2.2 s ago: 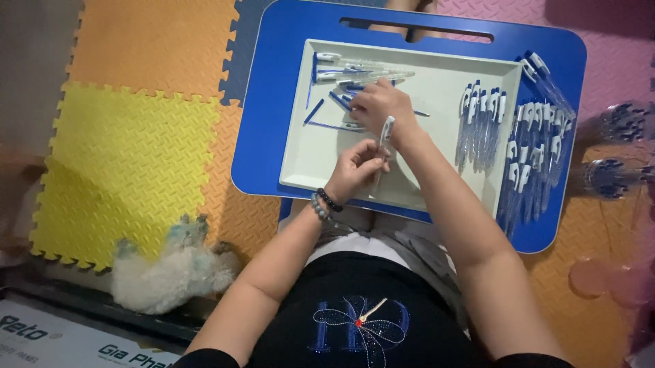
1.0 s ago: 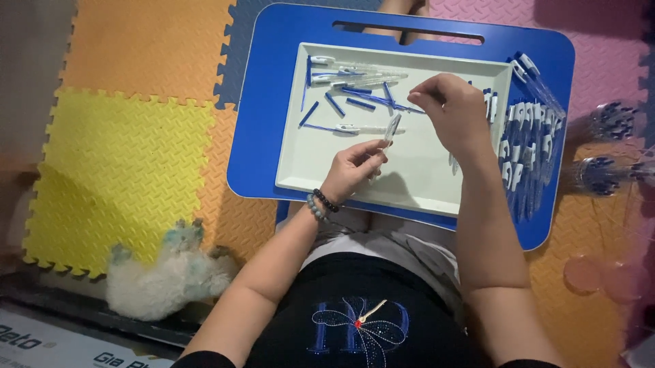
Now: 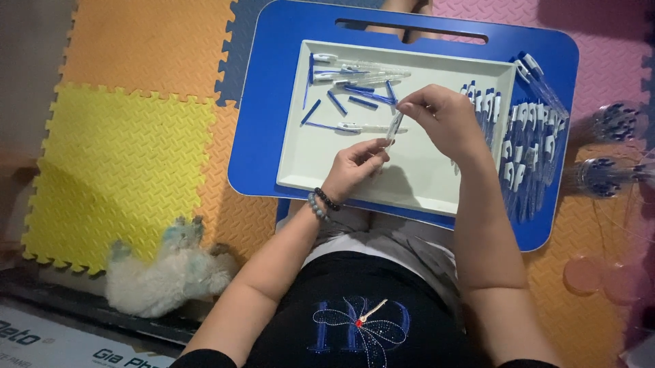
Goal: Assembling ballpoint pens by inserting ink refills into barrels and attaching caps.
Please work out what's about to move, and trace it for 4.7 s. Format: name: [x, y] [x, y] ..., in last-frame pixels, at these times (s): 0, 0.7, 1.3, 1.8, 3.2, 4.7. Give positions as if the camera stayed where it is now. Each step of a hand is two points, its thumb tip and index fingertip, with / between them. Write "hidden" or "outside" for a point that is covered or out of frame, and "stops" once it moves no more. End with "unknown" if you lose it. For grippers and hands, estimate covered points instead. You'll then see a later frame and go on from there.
thin blue ink refill: hidden [398, 108] [428, 81] [435, 66] [395, 122] hidden
right hand: [405, 108]/[404, 105] [416, 109]/[416, 107] [428, 100]/[433, 75] [415, 96]/[462, 31] [402, 109]/[405, 92] [395, 102]/[394, 98]

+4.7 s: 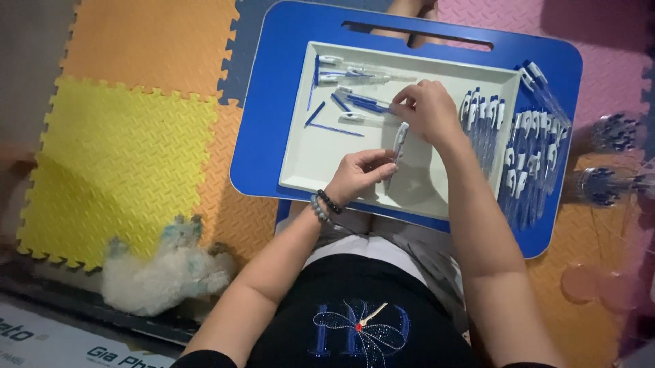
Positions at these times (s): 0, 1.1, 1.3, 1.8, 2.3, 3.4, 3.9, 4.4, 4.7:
clear pen barrel with white clip: [395, 155] [373, 140] [378, 144] [390, 149] stops
blue pen plunger cap: [393, 106] [397, 133] [393, 146] [428, 96] [419, 102] [412, 106] [411, 106] [403, 107] [401, 107]
left hand: [394, 168]/[395, 152] [373, 147]/[375, 136] [377, 152]/[381, 141] [388, 163]/[391, 148] stops
right hand: [399, 106]/[399, 103] [411, 138]/[408, 134] [407, 148]/[405, 145] [431, 89]/[441, 75] [420, 92]/[426, 82] [414, 100]/[411, 87] [415, 100]/[408, 87] [407, 103]/[398, 89] [404, 104]/[395, 91]

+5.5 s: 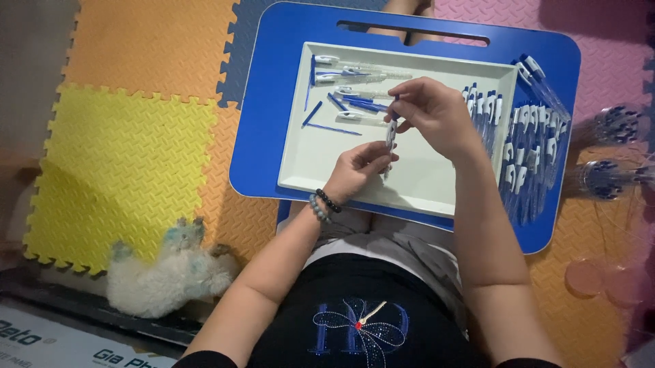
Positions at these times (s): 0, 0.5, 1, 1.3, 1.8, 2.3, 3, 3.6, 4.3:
right hand: [395, 104]/[391, 92] [398, 104]/[398, 94] [400, 107]/[407, 92] [409, 97]/[410, 97] [409, 104]/[406, 104] [407, 108]/[405, 108] [406, 109]/[410, 115] [405, 108]/[412, 116] [408, 108]/[407, 111]

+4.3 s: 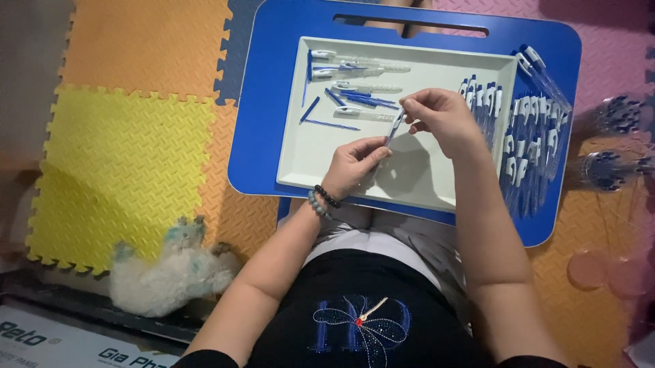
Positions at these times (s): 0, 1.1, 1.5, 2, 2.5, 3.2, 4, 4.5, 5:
clear pen barrel with white clip: [389, 139] [460, 116] stops
clear pen barrel with white clip: [368, 88] [368, 88] [368, 88] [367, 84] [356, 126] [373, 129] [386, 132] stops
left hand: [385, 151]/[389, 139] [384, 153]/[390, 144] [384, 153]/[390, 144] [384, 152]/[390, 142] [369, 137]/[370, 119] [374, 142]/[378, 129] [383, 151]/[387, 136] stops
right hand: [405, 103]/[405, 105] [402, 96]/[399, 90] [389, 106]/[389, 103] [393, 87]/[390, 85] [384, 141]/[379, 120] [378, 96]/[377, 93] [398, 84]/[401, 78] [394, 90]/[397, 93] [392, 95]/[390, 92]

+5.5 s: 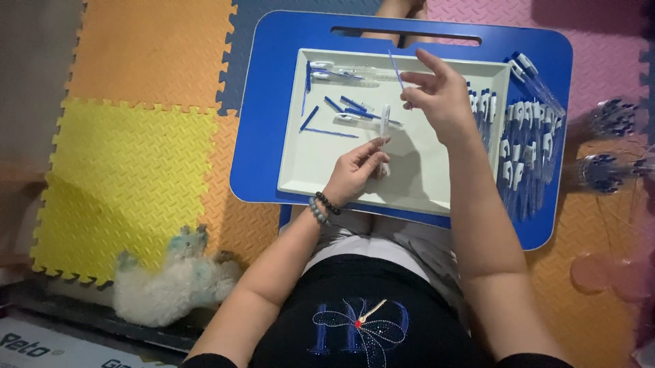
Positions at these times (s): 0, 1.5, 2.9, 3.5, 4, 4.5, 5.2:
thin blue ink refill: [397, 74] [386, 121] hidden hidden hidden hidden hidden
blue pen plunger cap: [358, 112] [358, 112] [370, 121] [380, 116] [391, 108] [391, 123] [397, 111]
right hand: [406, 94]/[418, 53] [390, 100]/[388, 96] [394, 113]/[391, 108] [378, 108]/[382, 98] [397, 115]/[398, 95] [391, 115]/[388, 101] [408, 94]/[410, 86]

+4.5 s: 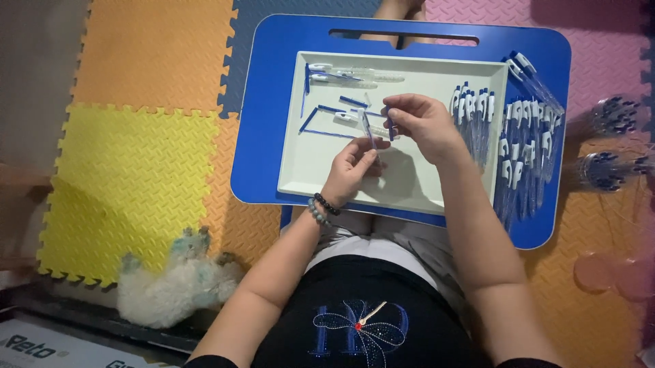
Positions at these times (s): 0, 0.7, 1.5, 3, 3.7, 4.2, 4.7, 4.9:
clear pen barrel with white clip: [372, 143] [380, 145] [383, 146] stops
blue pen plunger cap: [390, 123] [395, 111] [389, 102] [393, 105] [392, 105] [386, 108] stops
left hand: [373, 150]/[380, 140] [378, 158]/[385, 144] [382, 159]/[389, 146] stops
right hand: [390, 114]/[387, 101] [406, 93]/[408, 85] [388, 83]/[397, 77] [398, 96]/[396, 85] [396, 96]/[394, 84] [387, 98]/[382, 88] stops

